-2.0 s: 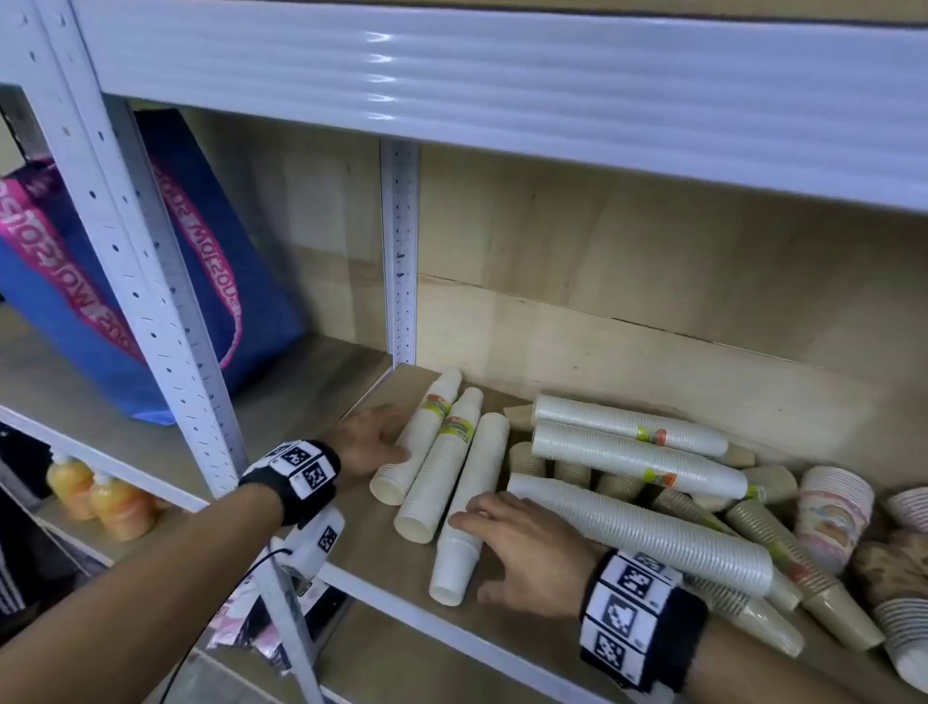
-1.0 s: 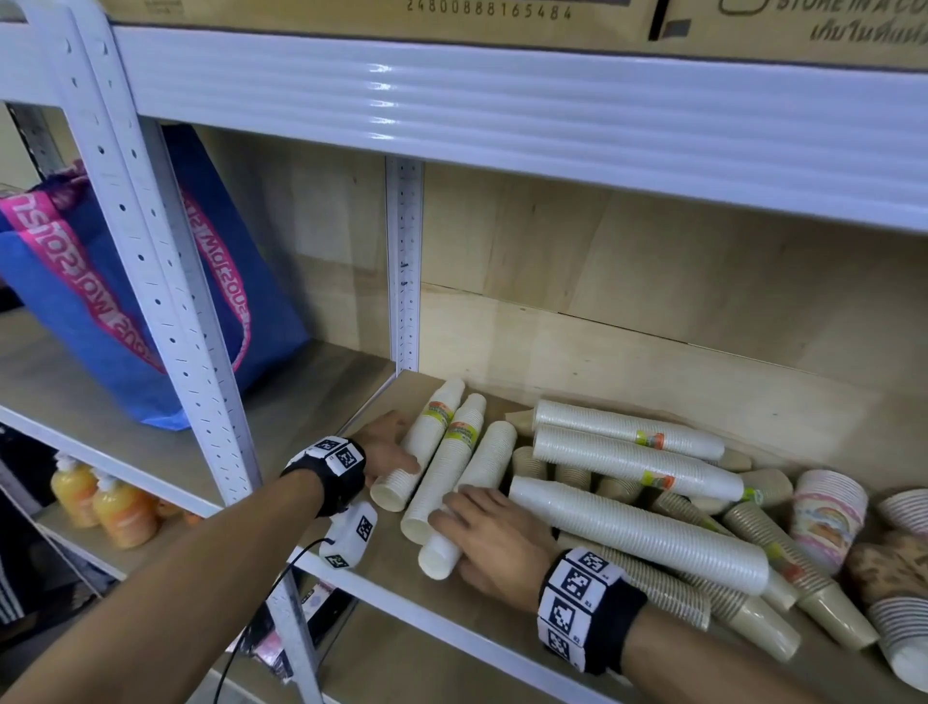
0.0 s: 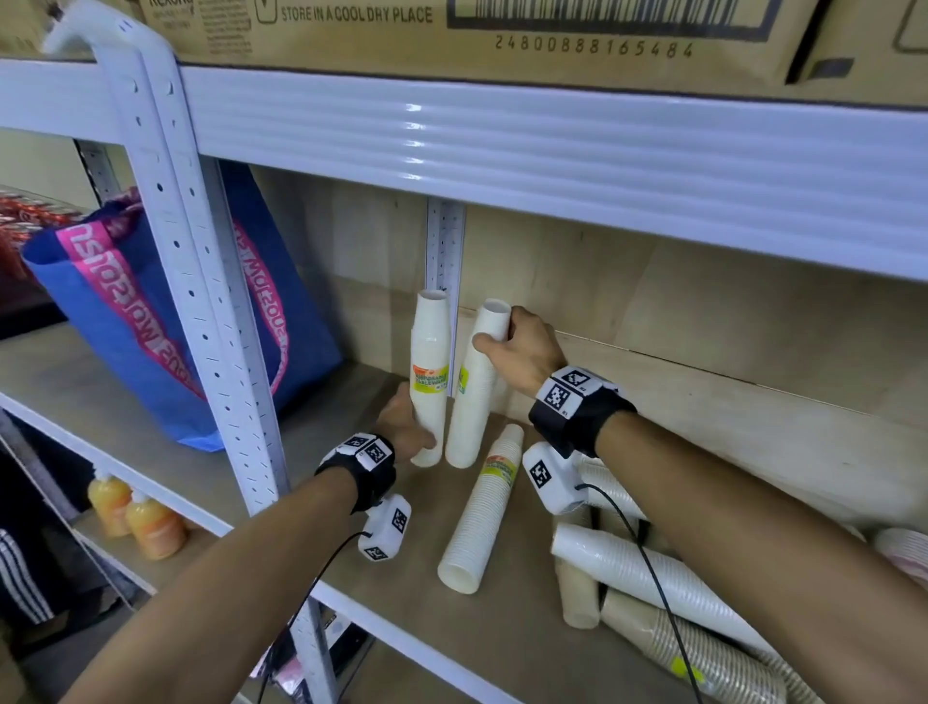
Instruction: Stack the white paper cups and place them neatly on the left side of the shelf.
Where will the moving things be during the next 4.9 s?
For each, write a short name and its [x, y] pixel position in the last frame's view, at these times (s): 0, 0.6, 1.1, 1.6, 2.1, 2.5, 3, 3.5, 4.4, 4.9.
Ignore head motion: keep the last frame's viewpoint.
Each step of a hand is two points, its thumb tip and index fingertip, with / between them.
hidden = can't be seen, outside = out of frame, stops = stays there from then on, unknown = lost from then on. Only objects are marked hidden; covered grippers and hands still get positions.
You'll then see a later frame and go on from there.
tall stack of white paper cups: [429, 377] [434, 388] [433, 390] [435, 392] [434, 392] [460, 435] stops
tall stack of white paper cups: [476, 385] [470, 390] [469, 394] [471, 394] [470, 395] [487, 332] stops
tall stack of white paper cups: [483, 508] [483, 508] [483, 508] [483, 508] [483, 508] [483, 508] [483, 508] [488, 510] [506, 396] [479, 416]
tall stack of white paper cups: [674, 592] [674, 592] [674, 592] [674, 592] [674, 592] [674, 592] [674, 592] [656, 589] [616, 477] [537, 445]
left hand: [434, 445]/[422, 401] [448, 422]/[432, 386] [452, 330]/[442, 317] [451, 330]/[443, 314] [449, 331]/[444, 314] [452, 310]/[434, 280] [515, 464]/[500, 440] [509, 541]/[475, 497] [499, 471]/[484, 413] [489, 495]/[476, 426]
right hand: [477, 336]/[492, 329] [463, 338]/[477, 331] [470, 327]/[480, 317] [474, 335]/[478, 323] [471, 335]/[476, 320] [490, 349]/[507, 324] [569, 488]/[575, 459] [632, 615]/[619, 554] [574, 447]/[594, 409] [519, 432]/[545, 398]

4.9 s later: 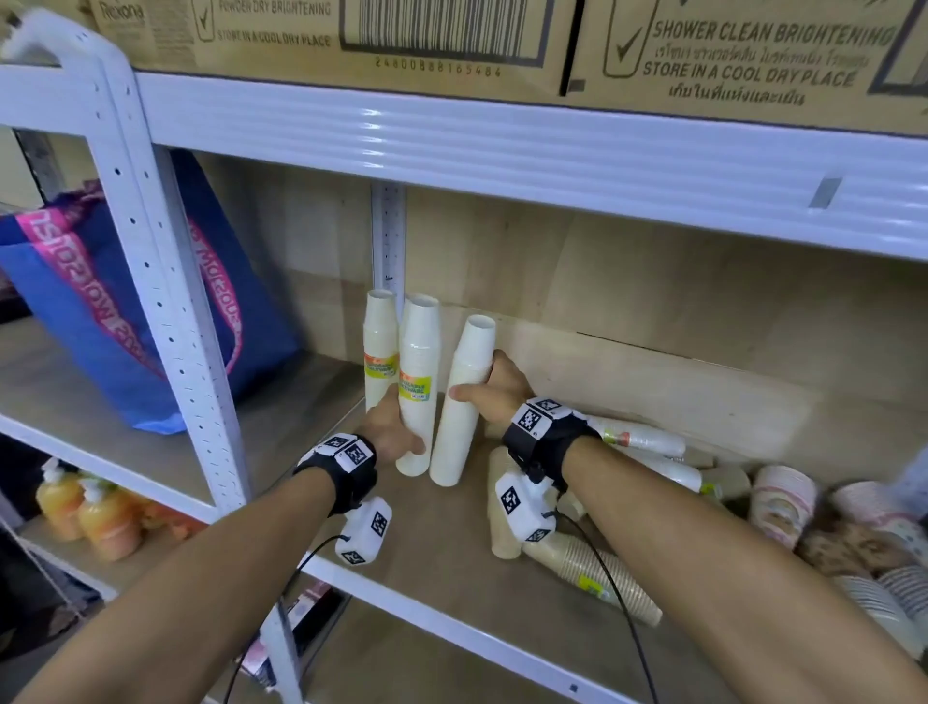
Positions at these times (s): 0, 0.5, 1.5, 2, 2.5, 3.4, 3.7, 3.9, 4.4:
tall stack of white paper cups: [418, 385] [417, 399] [417, 400] [416, 400] [417, 400] [411, 396] [381, 385] [367, 386] [373, 379]
tall stack of white paper cups: [463, 401] [454, 404] [456, 404] [455, 402] [455, 403] [449, 399] [418, 387] [403, 387] [413, 373]
left hand: [427, 452]/[416, 395] [427, 441]/[412, 396] [435, 337]/[423, 324] [435, 337]/[421, 322] [434, 334]/[421, 319] [424, 332]/[417, 320] [391, 322]/[383, 308] [378, 324]/[368, 310] [394, 294]/[383, 272]
right hand: [449, 392]/[472, 365] [442, 385]/[463, 363] [450, 340]/[461, 328] [453, 340]/[461, 319] [451, 337]/[466, 318] [439, 334]/[449, 327] [412, 325]/[420, 318] [399, 329]/[404, 322] [422, 308]/[437, 294]

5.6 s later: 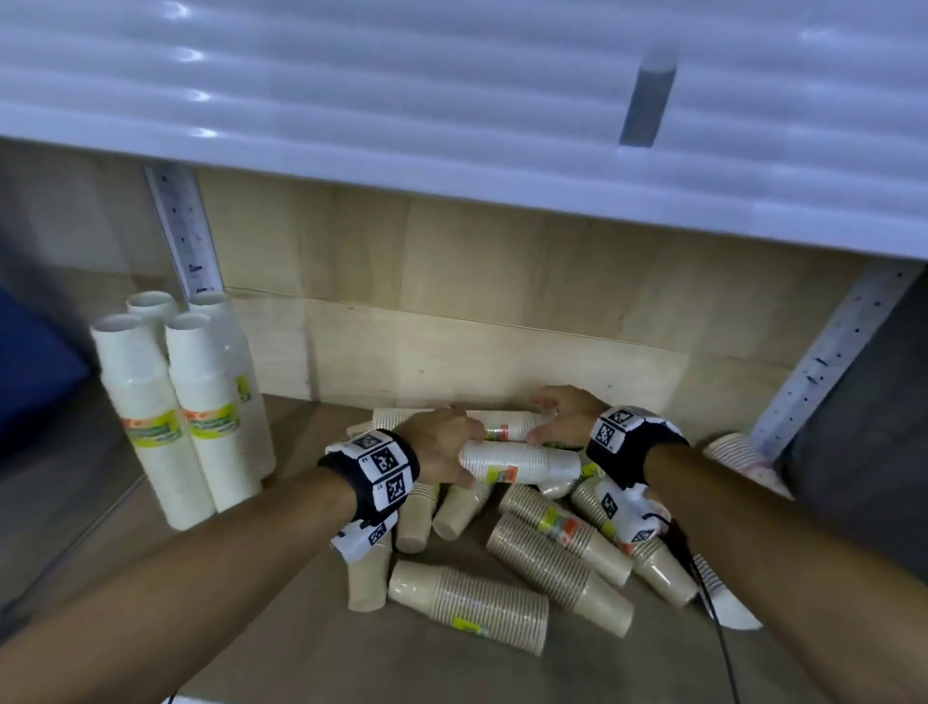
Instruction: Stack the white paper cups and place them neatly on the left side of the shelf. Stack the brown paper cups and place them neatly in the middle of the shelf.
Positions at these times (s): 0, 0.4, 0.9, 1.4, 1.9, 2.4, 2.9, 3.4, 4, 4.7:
tall stack of white paper cups: [493, 463] [494, 466] [466, 458] [314, 393] [216, 474] [209, 502] [200, 508] [145, 490] [96, 485] [107, 466]
tall stack of white paper cups: [478, 425] [471, 426] [484, 415] [435, 388] [276, 470] [268, 494] [263, 496] [197, 493] [129, 497] [137, 475]
left hand: [476, 484]/[482, 440] [460, 483]/[474, 440] [419, 473]/[445, 434] [335, 425]/[330, 366] [254, 500]/[246, 437] [255, 486]/[230, 430] [227, 380]/[220, 375] [153, 372]/[161, 351] [84, 381]/[91, 361] [221, 327]/[227, 287]
right hand: [524, 441]/[531, 402] [525, 444]/[516, 414] [534, 425]/[532, 399] [446, 327]/[443, 286] [271, 380]/[267, 323] [264, 391]/[264, 339] [250, 386]/[266, 363] [199, 368]/[218, 350] [125, 384]/[147, 367] [313, 391]/[329, 362]

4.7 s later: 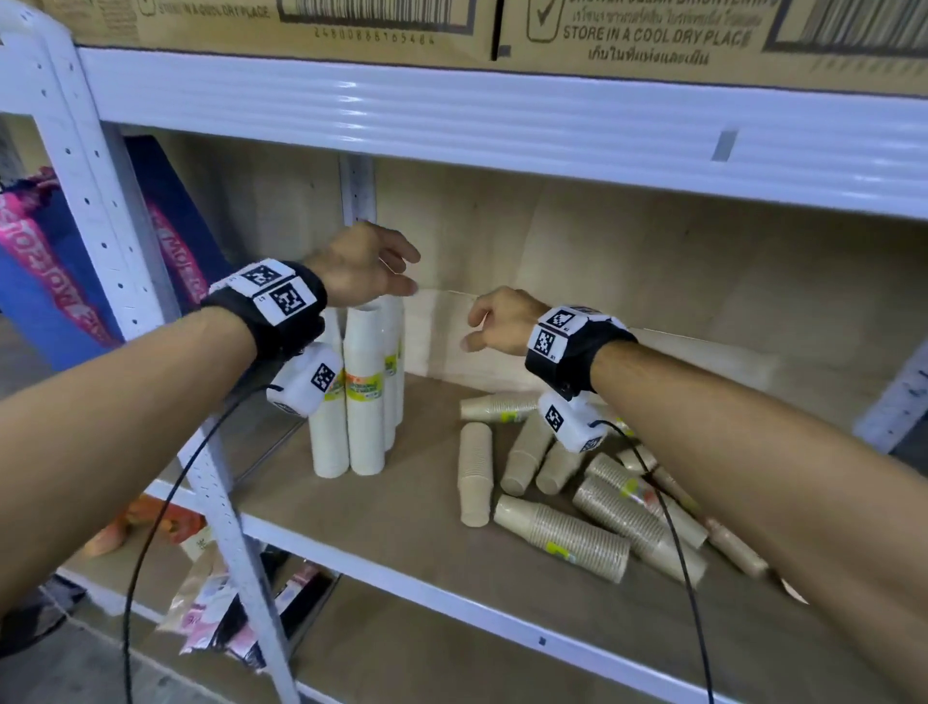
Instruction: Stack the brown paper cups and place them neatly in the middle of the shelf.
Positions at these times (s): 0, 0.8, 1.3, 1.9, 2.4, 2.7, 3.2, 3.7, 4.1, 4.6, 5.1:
short stack of brown paper cups: [476, 473] [478, 475] [483, 475] [470, 422] [455, 405] [452, 411] [452, 418] [452, 416] [452, 417] [439, 410] [439, 400]
short stack of brown paper cups: [563, 538] [551, 534] [553, 537] [549, 438] [491, 406] [483, 420] [484, 422] [483, 421] [484, 423] [469, 414] [462, 403]
left hand: [419, 288]/[420, 263] [462, 499]/[495, 458] [470, 513]/[500, 481] [487, 424]/[480, 402] [470, 399]/[457, 380] [463, 403]/[454, 376] [468, 376]/[462, 367] [467, 379]/[466, 365] [467, 380]/[467, 365] [451, 374]/[451, 358] [438, 365]/[442, 351]
right hand: [464, 342]/[473, 326] [530, 538]/[540, 496] [541, 549]/[546, 501] [536, 442]/[540, 415] [486, 408]/[498, 377] [476, 423]/[489, 389] [474, 391]/[486, 379] [478, 387]/[479, 374] [477, 389]/[485, 378] [470, 384]/[473, 373] [463, 363]/[463, 358]

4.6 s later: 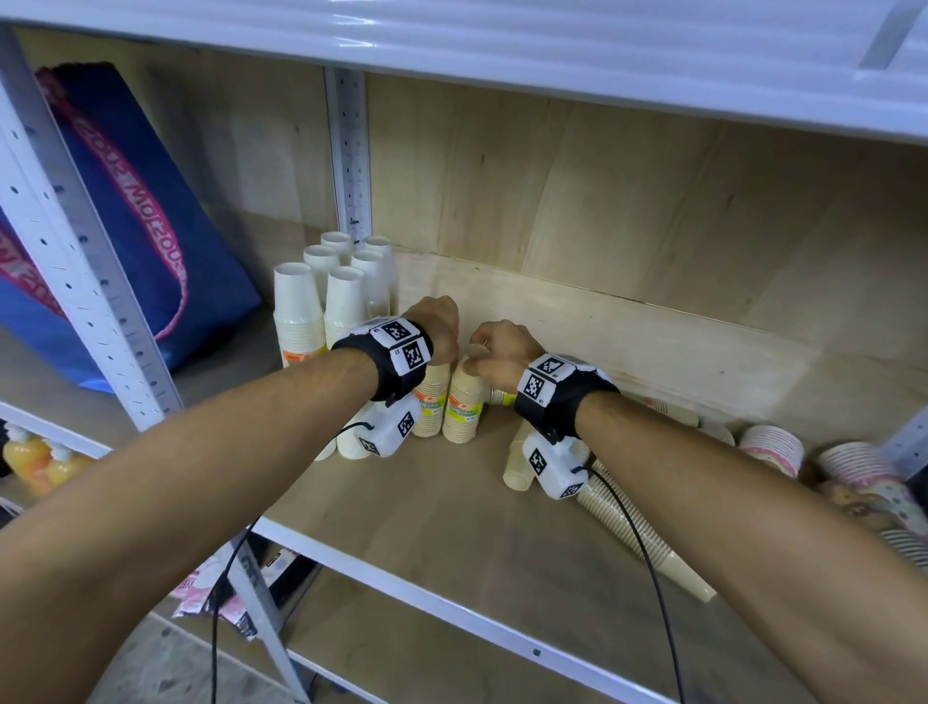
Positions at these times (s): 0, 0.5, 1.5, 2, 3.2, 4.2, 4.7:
short stack of brown paper cups: [431, 395] [432, 382] [433, 361] [435, 347] stops
short stack of brown paper cups: [521, 459] [521, 459] [521, 459] [535, 430] [513, 405] [500, 426] [500, 424]
short stack of brown paper cups: [502, 396] [502, 396] [502, 396] [514, 380] [547, 344] [537, 426] [540, 434]
left hand: [447, 352]/[448, 334] [433, 342]/[439, 325] [518, 350]/[509, 327] [539, 455]/[519, 419] [514, 385]/[509, 367] [519, 386]/[518, 354] [514, 375]/[513, 359]
right hand: [468, 365]/[472, 352] [461, 340]/[461, 334] [522, 374]/[522, 342] [523, 397]/[519, 362] [553, 374]/[555, 344] [519, 433]/[531, 403] [531, 384]/[538, 367]

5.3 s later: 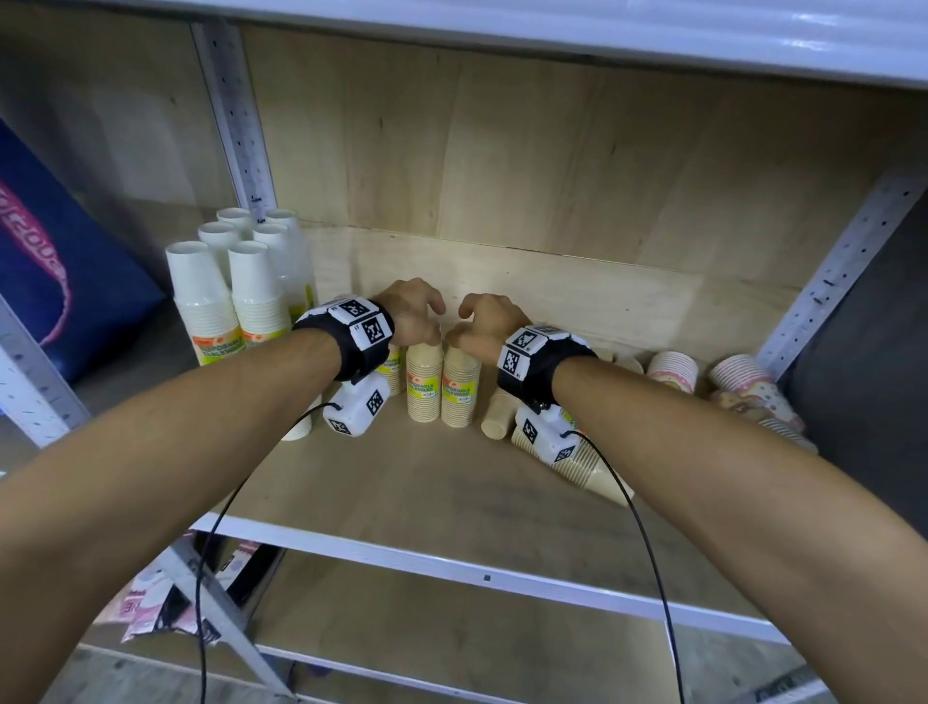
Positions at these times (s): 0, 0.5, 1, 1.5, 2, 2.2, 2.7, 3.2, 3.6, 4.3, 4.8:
short stack of brown paper cups: [423, 377] [425, 378] [388, 378] [333, 366] [332, 356] stops
short stack of brown paper cups: [460, 380] [461, 381] [431, 380] [384, 372] [384, 365] [384, 365] [384, 365] [384, 365] [384, 365] hidden hidden
short stack of brown paper cups: [499, 414] [499, 414] [499, 414] [499, 414] [499, 414] [499, 414] [509, 396] [516, 391] [506, 380] [479, 390] [481, 390]
short stack of brown paper cups: [576, 463] [576, 463] [576, 463] [576, 463] [576, 463] [576, 463] [576, 463] [567, 459] [566, 448] [522, 401] [522, 398]
left hand: [439, 337]/[441, 312] [437, 336]/[441, 322] [405, 340]/[409, 329] [363, 339]/[357, 330] [385, 297]/[393, 278] [449, 305]/[460, 288] [523, 407]/[524, 367] [510, 440]/[507, 387] [493, 404]/[492, 374] [494, 349]/[492, 337] [503, 339]/[501, 328]
right hand: [455, 333]/[462, 317] [459, 335]/[460, 321] [426, 336]/[431, 324] [385, 332]/[393, 329] [406, 310]/[417, 303] [465, 327]/[471, 317] [564, 441]/[576, 418] [568, 491]/[584, 438] [579, 472]/[590, 424] [527, 391]/[530, 363] [532, 347]/[536, 339]

